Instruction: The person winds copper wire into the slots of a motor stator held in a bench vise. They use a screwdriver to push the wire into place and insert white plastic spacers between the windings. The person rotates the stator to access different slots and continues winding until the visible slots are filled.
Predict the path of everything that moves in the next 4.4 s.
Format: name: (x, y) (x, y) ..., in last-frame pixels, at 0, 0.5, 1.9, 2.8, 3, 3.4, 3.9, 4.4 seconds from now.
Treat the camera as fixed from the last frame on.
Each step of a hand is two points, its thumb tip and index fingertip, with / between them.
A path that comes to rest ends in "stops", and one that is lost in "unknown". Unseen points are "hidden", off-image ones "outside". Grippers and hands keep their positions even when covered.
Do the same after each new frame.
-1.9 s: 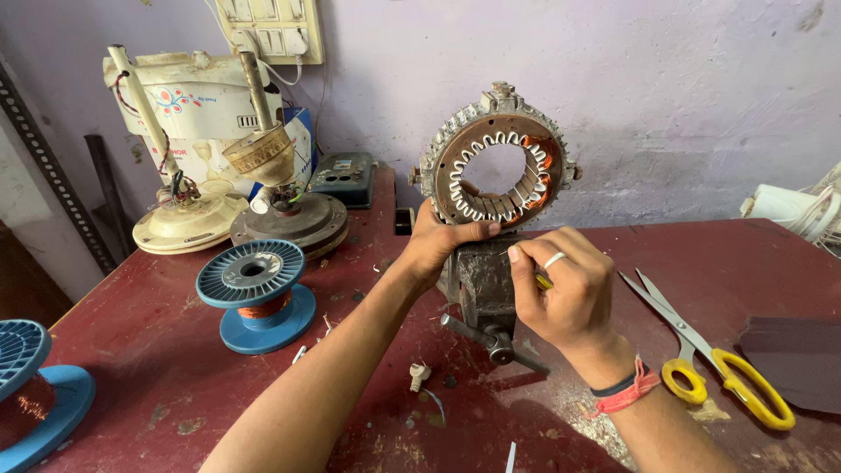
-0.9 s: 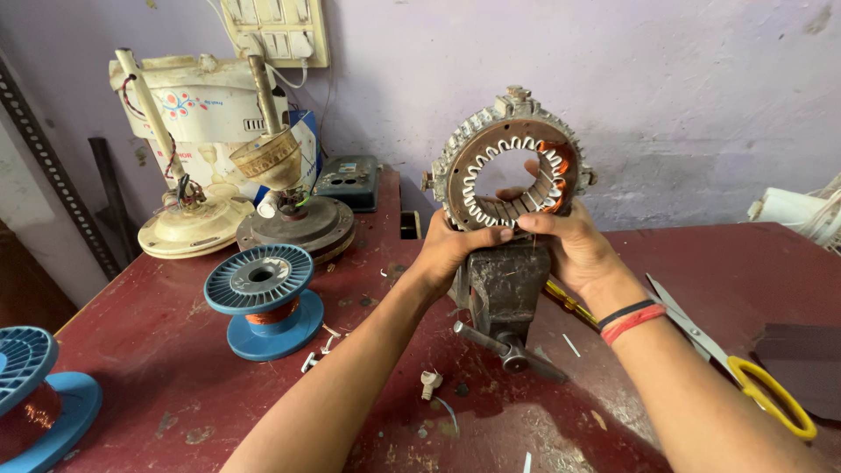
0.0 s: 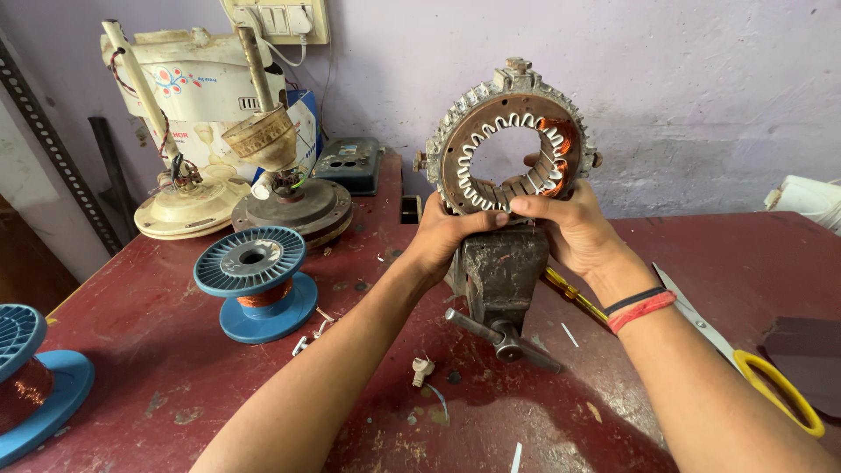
right hand: (522, 203)/(520, 164) (526, 211)/(512, 179) (460, 320)/(479, 303) (534, 207)/(526, 153) (532, 212)/(518, 167) (547, 198)/(536, 137) (561, 183)/(552, 128) (555, 174)/(551, 120)

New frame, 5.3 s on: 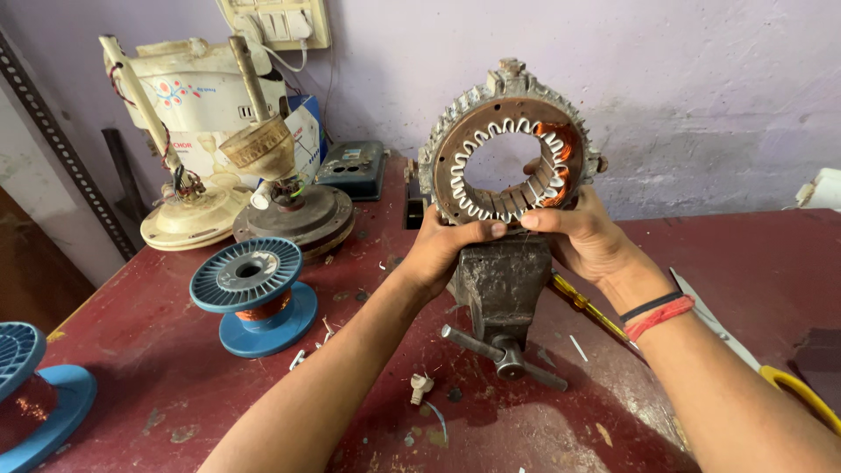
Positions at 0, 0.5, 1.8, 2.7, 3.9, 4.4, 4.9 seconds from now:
small blue spool of copper wire: (256, 297) (256, 297) (256, 297) (256, 297) (281, 306) (305, 204) (241, 256)
thin copper wire strand: hidden hidden (507, 299) (536, 265) hidden hidden (578, 323)
left hand: (497, 229)/(496, 200) (499, 231)/(500, 208) (500, 281)/(523, 270) (509, 275)/(526, 261) (294, 294)/(292, 236) (225, 207)/(252, 178) (215, 246)/(202, 207)
right hand: (529, 218)/(510, 180) (577, 207)/(547, 198) (491, 342)/(489, 341) (563, 248)/(562, 242) (414, 405)/(414, 359) (427, 341)/(432, 286) (693, 248)/(628, 268)

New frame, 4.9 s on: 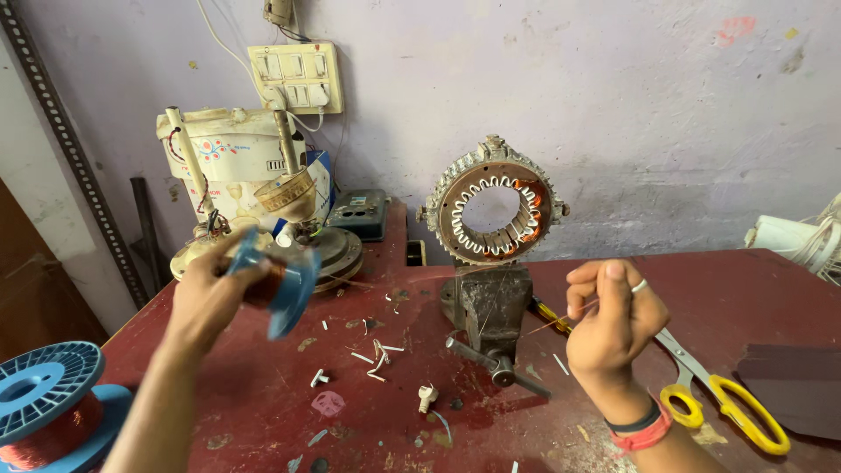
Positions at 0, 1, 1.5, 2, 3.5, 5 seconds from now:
small blue spool of copper wire: (272, 281) (188, 292) (220, 285) (250, 301) (250, 335) (250, 335)
thin copper wire strand: (545, 325) (518, 302) (518, 299) (446, 282) (432, 304) (491, 267)
left hand: (255, 272)/(244, 239) (171, 247)/(182, 235) (189, 271)/(196, 255) (244, 278)/(245, 249) (430, 253)/(427, 241) (423, 247)/(430, 252)
right hand: (618, 266)/(580, 284) (639, 269)/(622, 288) (659, 276)/(635, 287) (668, 254)/(628, 279) (432, 369)/(430, 350) (504, 275)/(520, 277)

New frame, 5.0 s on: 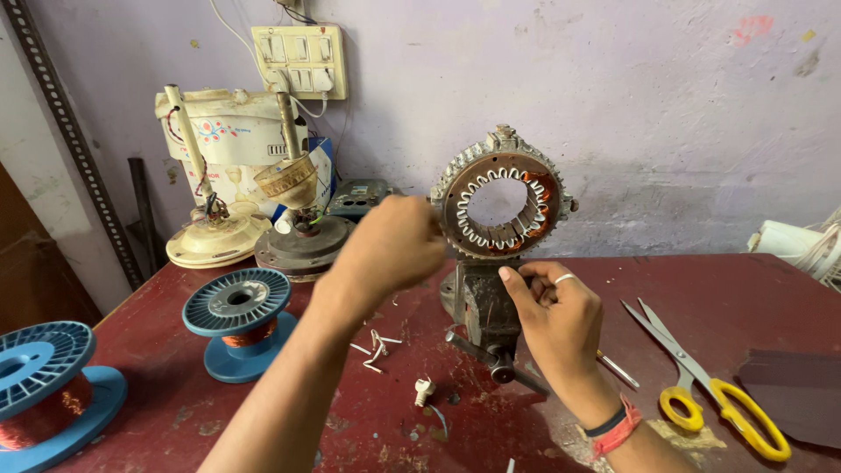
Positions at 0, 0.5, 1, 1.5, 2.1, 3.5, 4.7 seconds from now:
thin copper wire strand: (494, 264) (515, 262) (475, 280) (510, 260) (507, 251) (513, 274) (509, 255)
left hand: (427, 241)/(432, 247) (468, 261)/(458, 201) (500, 260)/(487, 225) (500, 255)/(479, 216) (496, 256)/(487, 225) (492, 256)/(492, 237) (496, 258)/(494, 235)
right hand: (507, 273)/(523, 276) (514, 274)/(529, 253) (467, 312)/(479, 286) (505, 272)/(524, 259) (507, 264)/(512, 245) (527, 245)/(505, 197) (521, 252)/(508, 218)

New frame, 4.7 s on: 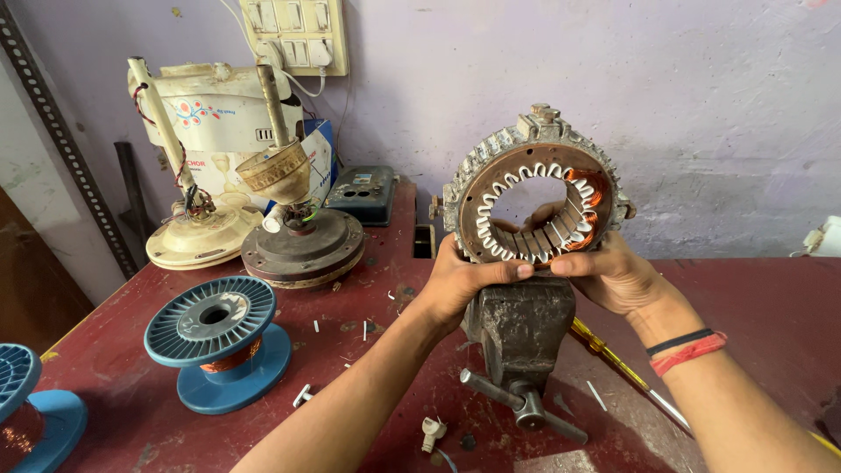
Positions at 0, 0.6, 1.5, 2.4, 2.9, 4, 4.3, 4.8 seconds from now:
thin copper wire strand: (541, 267) (542, 267) (538, 269) (543, 281) (566, 320) (578, 330) (590, 329) (593, 351)
left hand: (526, 273)/(522, 241) (525, 273)/(525, 237) (524, 274)/(522, 242) (478, 284)/(476, 208) (472, 330)/(484, 308) (437, 314)/(510, 281) (576, 311)/(598, 287) (562, 377)/(559, 378)
right hand: (559, 266)/(540, 219) (556, 267)/(531, 222) (550, 264)/(523, 227) (554, 293)/(567, 292) (579, 329)/(591, 326) (588, 342)/(604, 331) (611, 374)/(604, 352) (613, 369)/(600, 346)

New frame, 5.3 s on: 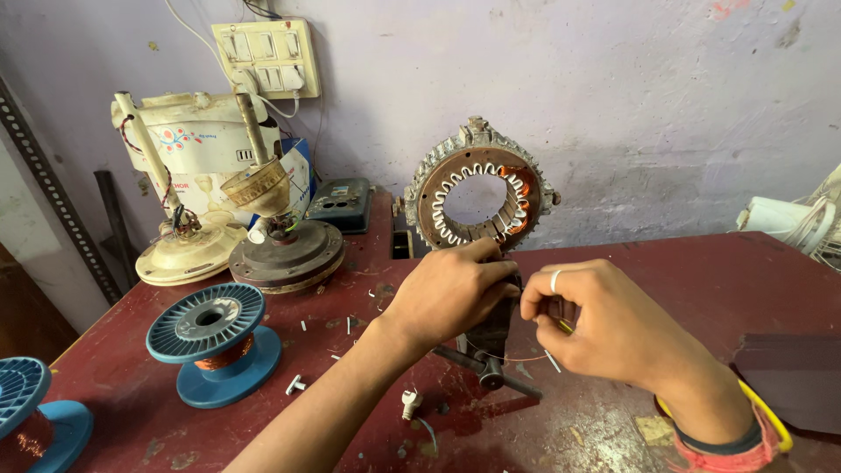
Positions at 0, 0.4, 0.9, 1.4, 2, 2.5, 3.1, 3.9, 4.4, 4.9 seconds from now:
thin copper wire strand: (523, 357) (536, 324) (520, 272) (512, 245) (500, 234) (491, 236) (490, 233) hidden hidden hidden
left hand: (507, 294)/(509, 273) (505, 273)/(494, 273) (490, 256)/(479, 263) (381, 196)/(371, 187) (424, 234)/(413, 151) (482, 255)/(459, 207) (481, 253)/(461, 218) (373, 161)/(458, 185) (399, 162)/(463, 192) (401, 166)/(461, 191)
right hand: (538, 323)/(530, 308) (547, 265)/(535, 258) (548, 266)/(550, 269) (518, 253)/(520, 239) (506, 242)/(517, 239) (493, 242)/(501, 241) (500, 255)/(495, 233) (467, 258)/(490, 215) (470, 259)/(486, 223) (471, 263)/(476, 250)

